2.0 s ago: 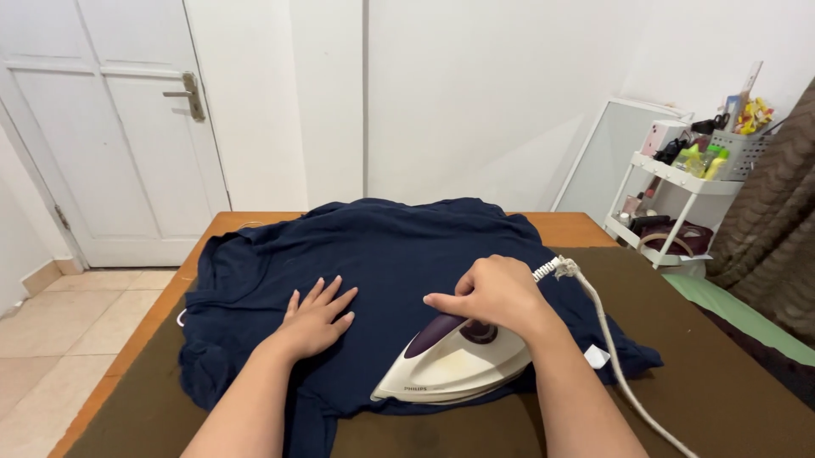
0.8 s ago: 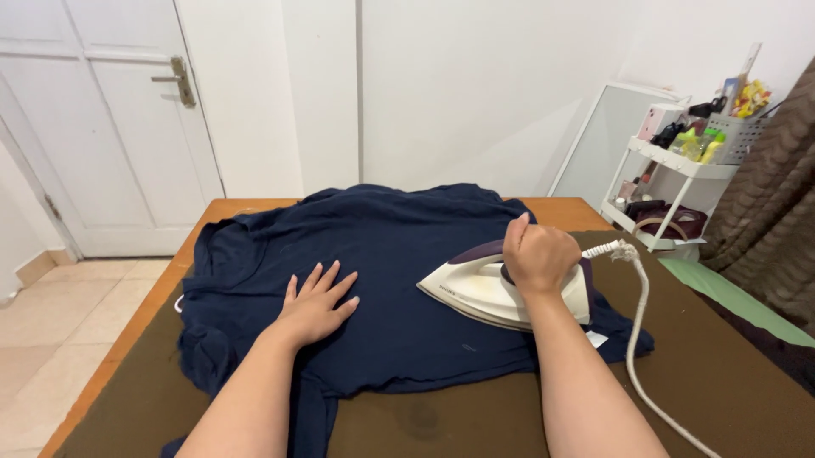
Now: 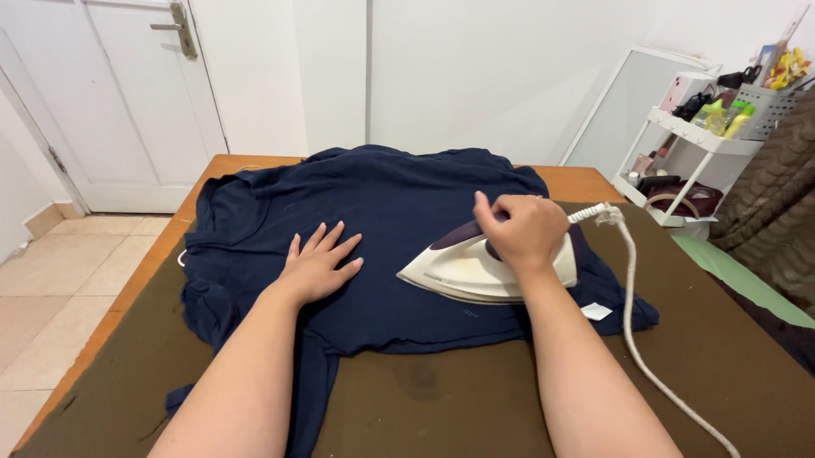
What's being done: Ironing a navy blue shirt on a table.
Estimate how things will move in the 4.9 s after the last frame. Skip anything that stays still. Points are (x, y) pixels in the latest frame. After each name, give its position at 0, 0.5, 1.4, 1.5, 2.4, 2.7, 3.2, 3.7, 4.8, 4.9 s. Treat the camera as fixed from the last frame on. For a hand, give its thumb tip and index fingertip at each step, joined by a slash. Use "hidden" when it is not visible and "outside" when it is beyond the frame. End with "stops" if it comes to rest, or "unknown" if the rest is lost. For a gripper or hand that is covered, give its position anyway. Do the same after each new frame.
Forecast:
white and purple iron: (484, 263) (494, 244) (444, 257) (460, 249) (423, 269) (493, 238) (509, 246) (417, 277) (436, 256) (458, 246)
left hand: (359, 264)/(359, 237) (358, 265)/(357, 237) (352, 265)/(357, 242) (353, 266)/(358, 242) (348, 267)/(358, 243) stops
right hand: (482, 195)/(497, 216) (502, 177)/(512, 199) (423, 232)/(444, 207) (442, 221)/(461, 198) (401, 242)/(420, 221) (477, 201)/(497, 191) (488, 215)/(515, 204) (404, 248)/(431, 223) (410, 221)/(446, 206) (436, 211)/(472, 198)

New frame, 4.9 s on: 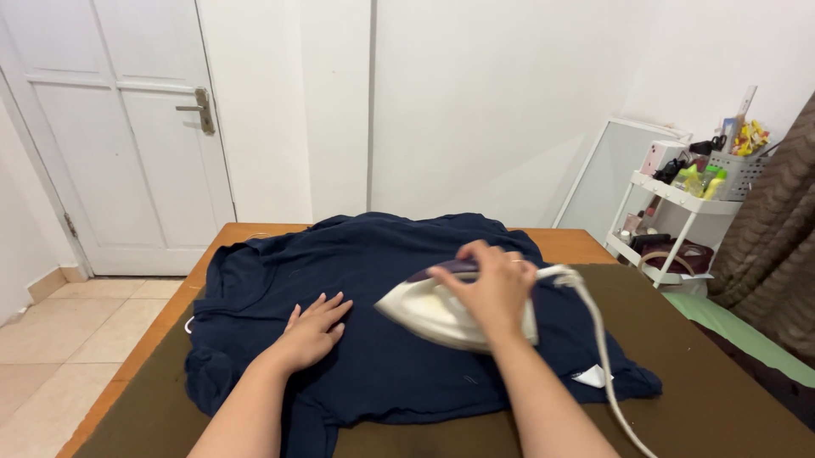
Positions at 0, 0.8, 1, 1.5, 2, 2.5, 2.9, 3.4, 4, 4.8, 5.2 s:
white and purple iron: (455, 309) (422, 336) (447, 320) (505, 313) (433, 330) (503, 308) (420, 336) (530, 304) (440, 328) (433, 335) (492, 310)
right hand: (433, 275)/(467, 262) (402, 304)/(434, 282) (424, 289)/(457, 271) (485, 273)/(519, 264) (422, 299)/(444, 277) (486, 272)/(513, 261) (407, 302)/(430, 283) (512, 263)/(540, 257) (434, 292)/(452, 276) (423, 298)/(441, 281) (482, 270)/(498, 261)

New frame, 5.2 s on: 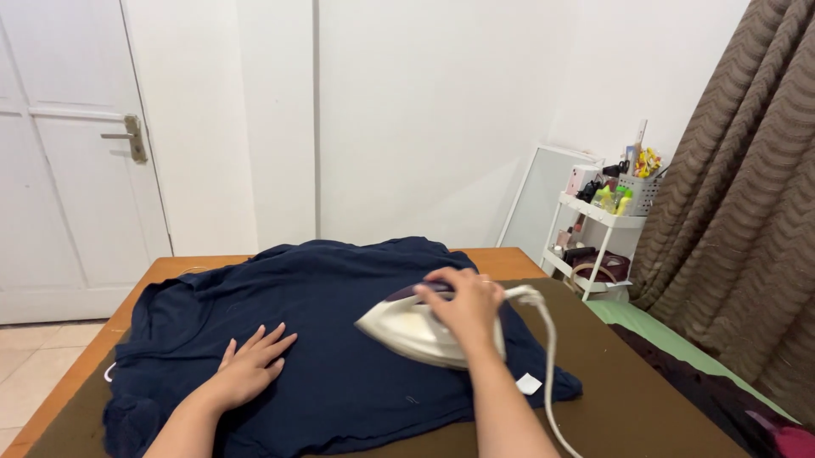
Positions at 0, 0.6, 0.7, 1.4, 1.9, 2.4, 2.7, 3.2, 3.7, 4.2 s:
white and purple iron: (428, 328) (359, 366) (353, 368) (445, 327) (348, 365) (454, 324) (422, 336) (361, 363) (442, 324) (388, 342)
right hand: (417, 290)/(431, 281) (355, 329)/(364, 315) (347, 332)/(357, 317) (433, 288)/(444, 281) (347, 331)/(349, 313) (444, 286)/(453, 275) (416, 301)/(421, 291) (363, 323)/(367, 310) (429, 289)/(439, 279) (381, 309)/(386, 294)

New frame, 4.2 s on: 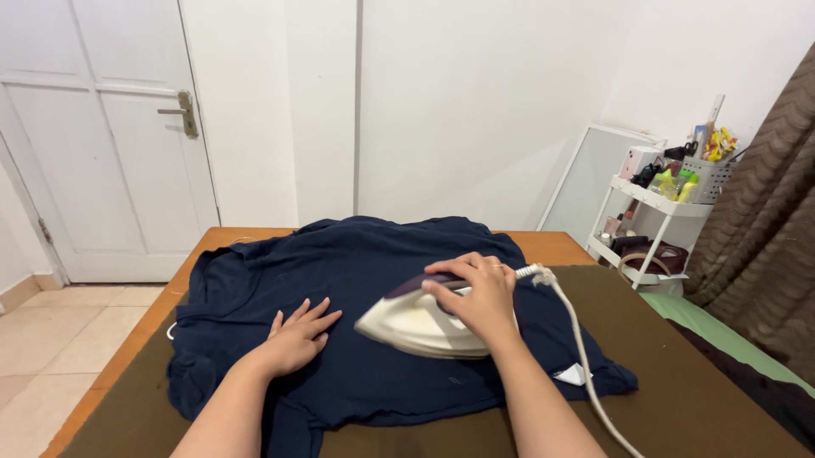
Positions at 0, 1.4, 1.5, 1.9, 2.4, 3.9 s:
white and purple iron: (433, 322) (429, 325) (435, 317) (431, 346) (435, 323) (428, 343)
right hand: (427, 289)/(432, 274) (436, 284)/(428, 276) (438, 277)/(432, 268) (439, 303)/(434, 297) (436, 282)/(434, 273) (440, 301)/(435, 289)

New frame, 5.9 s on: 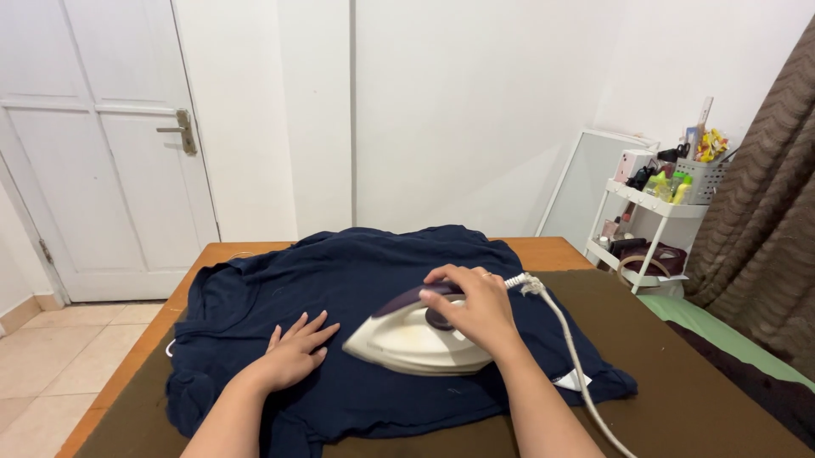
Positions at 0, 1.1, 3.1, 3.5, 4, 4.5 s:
white and purple iron: (424, 337) (438, 326) (424, 355) (427, 355) (426, 356) (413, 361)
right hand: (423, 297)/(431, 285) (441, 291)/(445, 277) (468, 281)/(442, 293) (448, 273)/(446, 289) (427, 298)/(433, 301) (411, 329)/(416, 310)

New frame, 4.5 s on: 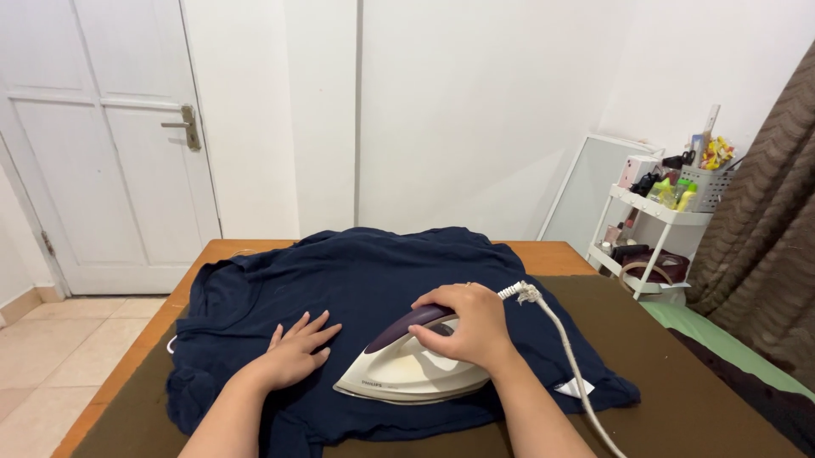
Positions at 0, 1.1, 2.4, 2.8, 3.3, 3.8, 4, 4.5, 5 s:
white and purple iron: (415, 361) (463, 327) (453, 367) (435, 362) (447, 330) (445, 328) (431, 350) (469, 338) (433, 349)
right hand: (413, 330)/(420, 311) (448, 290)/(461, 273) (455, 287)/(460, 308) (421, 335)/(446, 304) (435, 296)/(455, 282) (443, 286)/(450, 275) (429, 320)/(442, 300) (466, 298)/(468, 281) (423, 312)/(439, 298)

